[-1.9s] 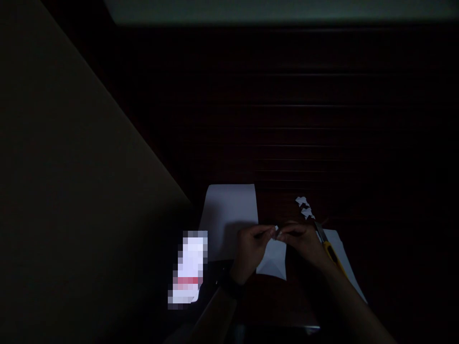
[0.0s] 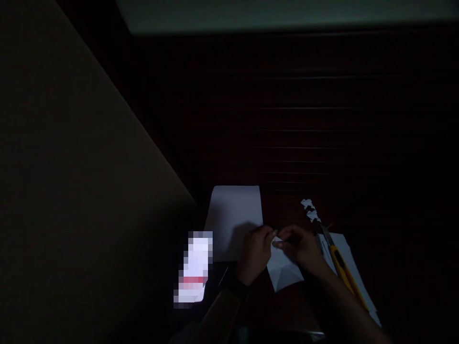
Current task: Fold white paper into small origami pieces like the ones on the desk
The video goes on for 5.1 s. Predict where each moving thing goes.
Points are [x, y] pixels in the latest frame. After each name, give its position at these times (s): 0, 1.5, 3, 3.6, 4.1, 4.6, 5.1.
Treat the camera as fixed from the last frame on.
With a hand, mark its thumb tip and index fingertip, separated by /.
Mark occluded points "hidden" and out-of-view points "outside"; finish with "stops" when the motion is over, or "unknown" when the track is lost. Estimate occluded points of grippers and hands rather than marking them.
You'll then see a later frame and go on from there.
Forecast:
partly folded white origami paper: [283, 265] [284, 260] [278, 237] [281, 234] [282, 234] [278, 232] [277, 233]
left hand: [274, 233]/[278, 237] [275, 244]/[281, 246] [274, 229]/[272, 221] [276, 229]/[277, 222] [276, 230]/[282, 230] [273, 226]/[275, 228] [275, 228]/[277, 230]
right hand: [277, 243]/[280, 236] [279, 247]/[276, 236] [289, 232]/[287, 230] [290, 226]/[289, 223] [291, 227]/[293, 221] [289, 227]/[282, 231] [287, 227]/[279, 224]

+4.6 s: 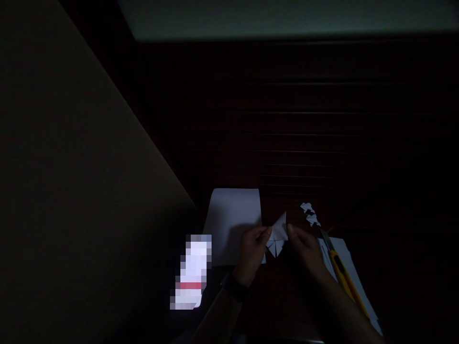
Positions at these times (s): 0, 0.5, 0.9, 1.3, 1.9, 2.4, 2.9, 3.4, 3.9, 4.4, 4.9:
partly folded white origami paper: [278, 236] [277, 236] [277, 235] [277, 238] [279, 235] [282, 235] [280, 236] [277, 234] [281, 243] [286, 245] [283, 242]
left hand: [272, 230]/[274, 232] [275, 232]/[276, 233] [274, 231]/[274, 231] [275, 233]/[274, 231] [274, 233]/[274, 227] [282, 239]/[282, 225] [274, 232]/[275, 224] [271, 236]/[276, 225] [276, 238]/[277, 231] [279, 240]/[279, 237] [275, 237]/[277, 233]
right hand: [289, 230]/[281, 235] [286, 231]/[278, 228] [286, 232]/[281, 234] [285, 233]/[277, 230] [290, 228]/[281, 229] [285, 231]/[285, 228] [287, 232]/[291, 222] [289, 236]/[284, 224] [287, 241]/[283, 232] [285, 241]/[284, 228] [282, 240]/[286, 225]

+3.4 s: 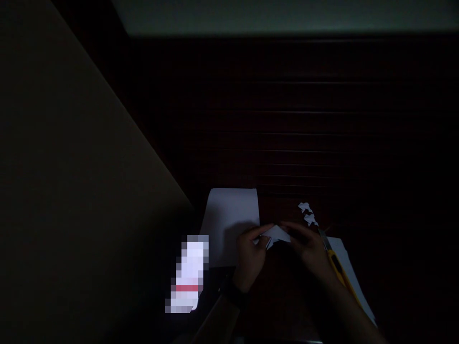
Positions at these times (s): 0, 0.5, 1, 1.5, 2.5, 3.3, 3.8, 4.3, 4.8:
partly folded white origami paper: [275, 235] [279, 244] [284, 246] [281, 242] [285, 244] [276, 244] stops
left hand: [269, 236]/[274, 225] [274, 239]/[275, 232] [277, 241]/[277, 238] [273, 237]/[275, 234] [280, 240]/[279, 234] [274, 237]/[277, 231] [278, 242]/[280, 233] [275, 250]/[280, 232] [273, 238]/[276, 229]
right hand: [287, 236]/[283, 225] [285, 241]/[281, 233] [283, 242]/[282, 228] [280, 240]/[284, 225] [288, 239]/[292, 224] [284, 237]/[280, 226] stops

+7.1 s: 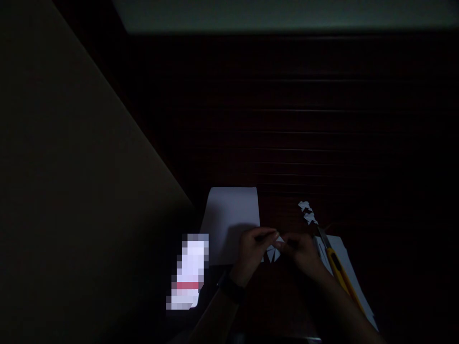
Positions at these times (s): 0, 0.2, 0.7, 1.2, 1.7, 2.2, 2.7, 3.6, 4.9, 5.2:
partly folded white origami paper: [275, 247] [279, 243] [282, 248] [283, 249] [276, 242] [276, 233] [269, 233] [270, 229] [271, 240] [272, 240]
left hand: [277, 235]/[278, 233] [275, 235]/[278, 240] [278, 238]/[280, 245] [282, 245]/[283, 247] [276, 236]/[277, 243] [279, 240]/[275, 230] [274, 238]/[268, 222] [275, 234]/[276, 228] [269, 228]/[272, 227] [269, 230]/[271, 224]
right hand: [277, 242]/[277, 247] [282, 238]/[284, 245] [285, 233]/[284, 240] [285, 234]/[285, 237] [281, 235]/[281, 229] [282, 233]/[283, 222] [279, 237]/[275, 230] [278, 238]/[275, 227] [281, 242]/[274, 235] [280, 241]/[275, 237]

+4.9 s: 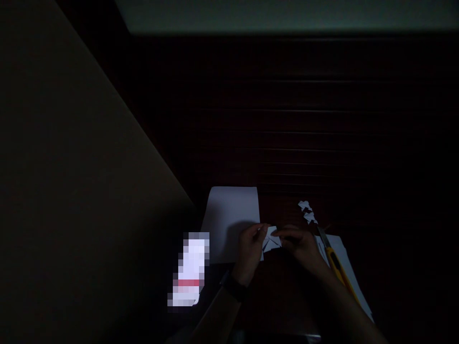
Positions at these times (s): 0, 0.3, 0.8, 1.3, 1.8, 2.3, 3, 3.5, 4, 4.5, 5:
left hand: [269, 227]/[272, 226] [270, 229]/[272, 223] [271, 231]/[271, 222] [275, 234]/[276, 228] [283, 240]/[279, 229] [280, 237]/[276, 225] [278, 236]/[276, 226] [281, 239]/[278, 229] [277, 235]/[274, 227] [272, 230]/[272, 225] [274, 234]/[269, 226]
right hand: [282, 241]/[274, 234] [280, 240]/[276, 236] [280, 240]/[276, 238] [281, 235]/[280, 234] [284, 231]/[283, 232] [280, 237]/[281, 235] [282, 232]/[282, 232] [281, 232]/[285, 227] [281, 230]/[281, 232] [280, 232]/[278, 232] [277, 247]/[277, 244]

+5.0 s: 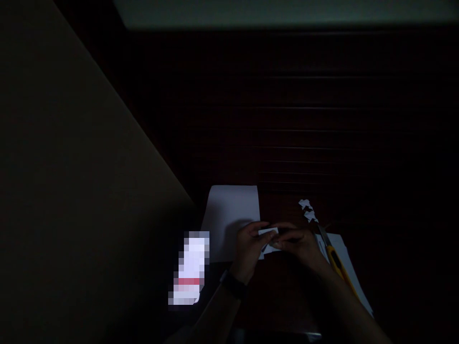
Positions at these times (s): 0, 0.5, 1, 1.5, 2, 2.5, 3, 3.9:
partly folded white origami paper: [270, 240] [269, 239] [275, 255] [271, 271] [271, 246] [277, 238] [272, 236] [271, 235]
left hand: [274, 233]/[270, 224] [274, 232]/[270, 226] [281, 251]/[277, 244] [276, 269]/[272, 256] [274, 240]/[274, 235] [278, 233]/[279, 230] [275, 231]/[276, 229] [276, 234]/[275, 229]
right hand: [278, 246]/[277, 243] [278, 238]/[276, 237] [286, 255]/[284, 250] [290, 268]/[287, 263] [278, 252]/[276, 247] [284, 233]/[283, 234] [282, 225]/[280, 229] [282, 229]/[281, 231]

